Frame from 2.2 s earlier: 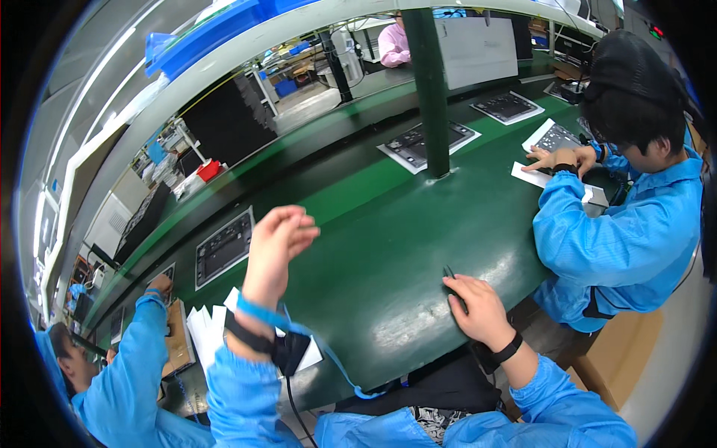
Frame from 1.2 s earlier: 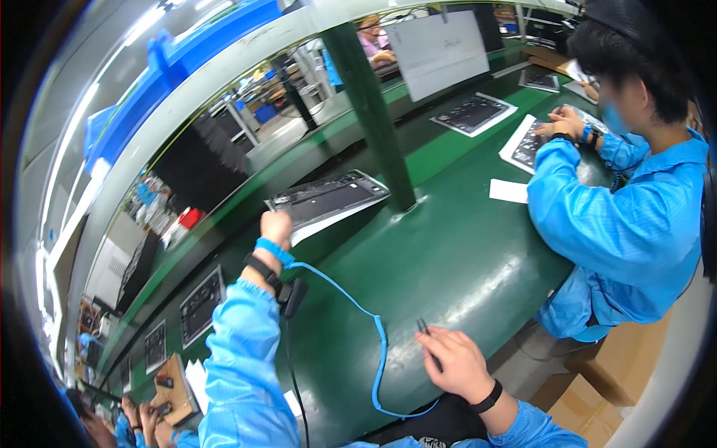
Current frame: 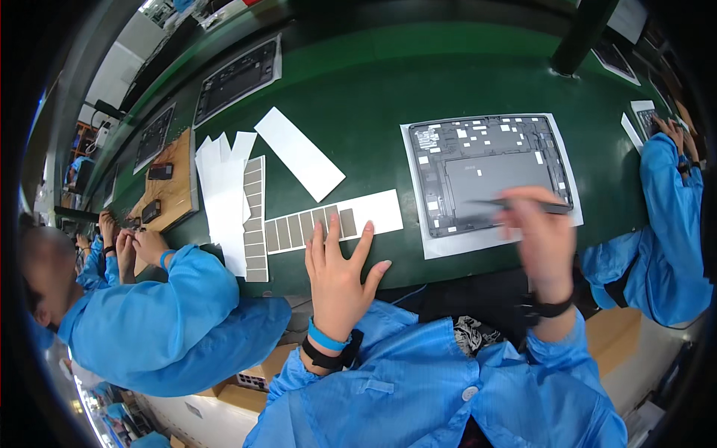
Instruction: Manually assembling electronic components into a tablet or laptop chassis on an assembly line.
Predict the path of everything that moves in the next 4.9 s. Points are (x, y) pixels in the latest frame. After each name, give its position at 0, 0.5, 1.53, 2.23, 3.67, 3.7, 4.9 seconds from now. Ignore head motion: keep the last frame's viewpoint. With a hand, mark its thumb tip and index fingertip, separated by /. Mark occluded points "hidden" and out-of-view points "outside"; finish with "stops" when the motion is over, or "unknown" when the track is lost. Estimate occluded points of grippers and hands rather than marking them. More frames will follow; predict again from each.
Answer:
black tweezers: (521, 205) (392, 201) (480, 198) (506, 184) (469, 151) stops
right hand: (521, 198)/(506, 190) (378, 203)/(375, 201) (469, 198)/(460, 195) (503, 175)/(492, 175) (461, 146)/(453, 144) (460, 148)/(453, 145) (457, 148)/(452, 150)

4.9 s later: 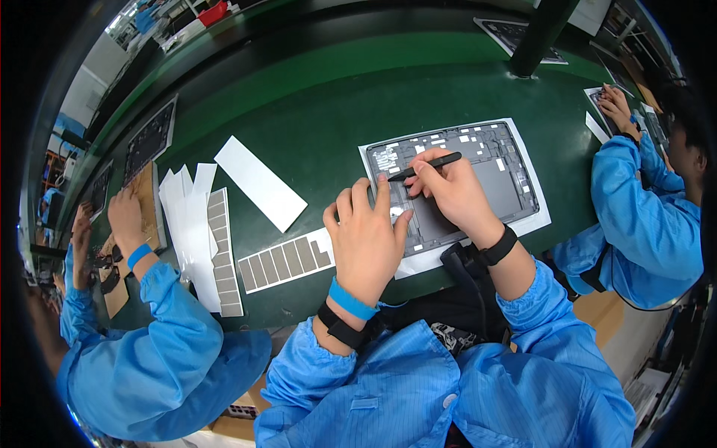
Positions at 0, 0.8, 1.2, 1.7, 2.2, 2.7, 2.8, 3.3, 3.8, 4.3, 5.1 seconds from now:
black tweezers: (426, 166) (365, 235) (360, 237) (519, 172) (553, 179) (550, 174) (551, 171) (581, 165) (542, 198) stops
gray tablet chassis on white sheet: (455, 187) (455, 187) (455, 187) (455, 187) (455, 187) (455, 187) (455, 187) (455, 187) (456, 181) (477, 143) (288, 60)
left hand: (403, 215)/(381, 179) (371, 291)/(337, 251) (380, 298)/(349, 255) (411, 254)/(383, 236) (526, 236)/(523, 199) (525, 235)/(523, 198) (527, 236)/(523, 196) (538, 234)/(517, 182) (387, 193)/(370, 196) (411, 107)/(400, 122) (238, 77)/(226, 79)
right hand: (415, 165)/(410, 167) (356, 235)/(356, 238) (348, 239)/(349, 241) (513, 166)/(501, 162) (546, 174)/(539, 174) (544, 174)/(537, 174) (544, 172)/(537, 173) (575, 161)/(563, 160) (534, 207)/(532, 190) (538, 202)/(537, 185) (533, 212)/(534, 195)

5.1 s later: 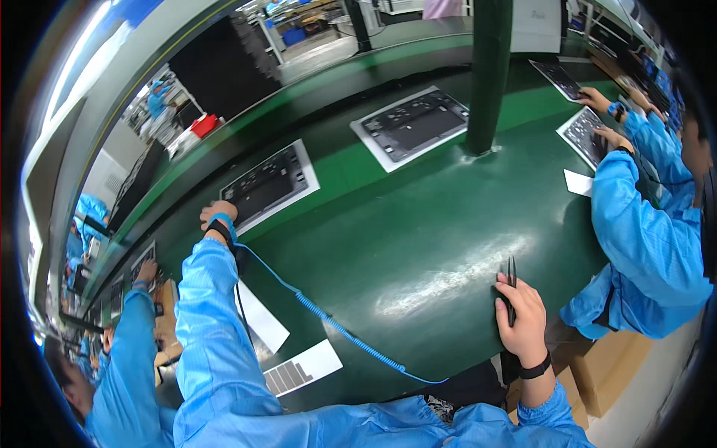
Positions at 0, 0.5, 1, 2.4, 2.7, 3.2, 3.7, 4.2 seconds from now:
black tweezers: (512, 287) (508, 290) (528, 281) (346, 362) (340, 367) (383, 313) (363, 281) (359, 281)
gray tablet chassis on white sheet: (263, 186) (214, 237) stops
gray tablet chassis on white sheet: (412, 125) (410, 128) (318, 186) (386, 297) stops
left hand: (228, 200)/(219, 201) (365, 146)/(359, 147) (253, 180)/(261, 192) (343, 395)/(328, 371) (351, 400)/(330, 374) (336, 390)/(322, 373) (338, 330)/(326, 327) (341, 325)/(327, 320)
right hand: (501, 303)/(499, 287) (497, 306)/(497, 289) (522, 284)/(520, 260) (340, 365)/(339, 363) (331, 369)/(334, 367) (374, 308)/(365, 299) (355, 277)/(351, 276) (351, 276)/(347, 277)

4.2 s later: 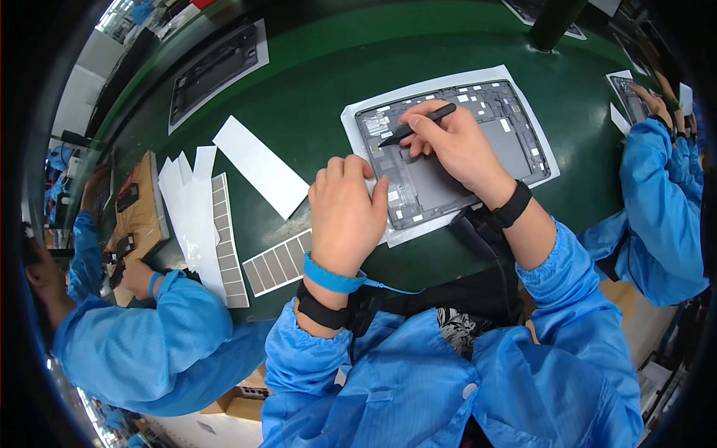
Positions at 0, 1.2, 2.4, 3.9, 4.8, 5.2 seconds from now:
black tweezers: (418, 124) (379, 222) (442, 184) (553, 137) stops
left hand: (380, 181)/(363, 173) (381, 298)/(351, 250) (414, 236)/(378, 195) (408, 246)/(375, 213) (520, 196)/(516, 155) (521, 197)/(518, 156)
right hand: (411, 115)/(401, 120) (372, 217)/(371, 218) (433, 181)/(424, 179) (551, 129)/(538, 122) (552, 134)/(543, 132) (553, 137)/(544, 134)

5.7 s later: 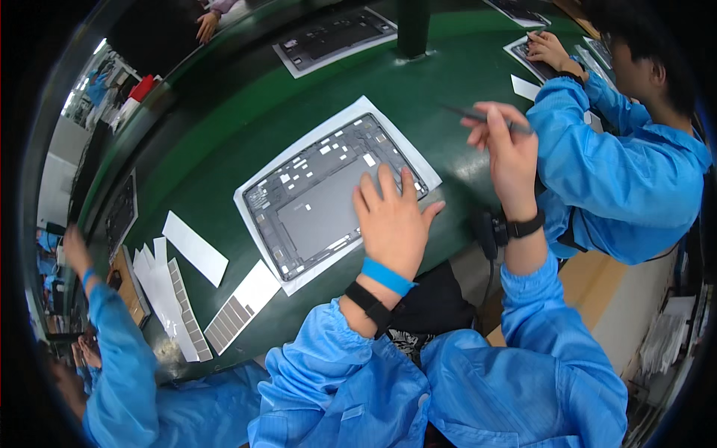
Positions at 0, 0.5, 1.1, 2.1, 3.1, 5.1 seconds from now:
black tweezers: (488, 119) (438, 175) (444, 176) (450, 180) (348, 234) (305, 192)
gray tablet chassis on white sheet: (333, 194) (330, 198) (262, 115) (147, 193) stops
gray tablet chassis on white sheet: (335, 37) (335, 37) (335, 37) (315, 48) (338, 205) (338, 205)
left hand: (427, 203)/(401, 164) (262, 222)/(248, 229) (191, 126)/(190, 121) (250, 73)/(253, 79) (307, 317)/(279, 288) (315, 245)/(280, 217)
right hand: (479, 119)/(462, 117) (435, 202)/(430, 183) (438, 201)/(437, 182) (441, 205)/(438, 190) (354, 226)/(336, 223) (294, 193)/(296, 194)

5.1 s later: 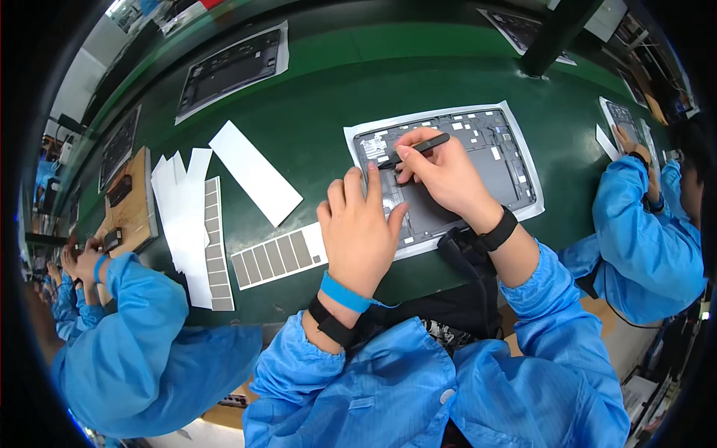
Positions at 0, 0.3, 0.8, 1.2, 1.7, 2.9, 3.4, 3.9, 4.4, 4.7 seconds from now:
black tweezers: (413, 150) (440, 192) (355, 244) (440, 186) (431, 205) (453, 180) (324, 218) (537, 155) (544, 166) (543, 161)
left hand: (399, 208)/(371, 167) (379, 280)/(350, 230) (383, 296)/(351, 247) (385, 263)/(352, 224) (401, 255)/(372, 210) (401, 257)/(372, 213) (366, 280)/(336, 250) (409, 246)/(392, 225) (515, 223)/(509, 181) (515, 220)/(510, 179)
right hand: (402, 147)/(399, 148) (421, 185)/(417, 193) (341, 249)/(342, 245) (431, 179)/(421, 170) (418, 202)/(408, 198) (436, 174)/(427, 179) (312, 221)/(313, 217) (531, 147)/(520, 141) (538, 162)/(531, 160) (537, 160)/(529, 157)

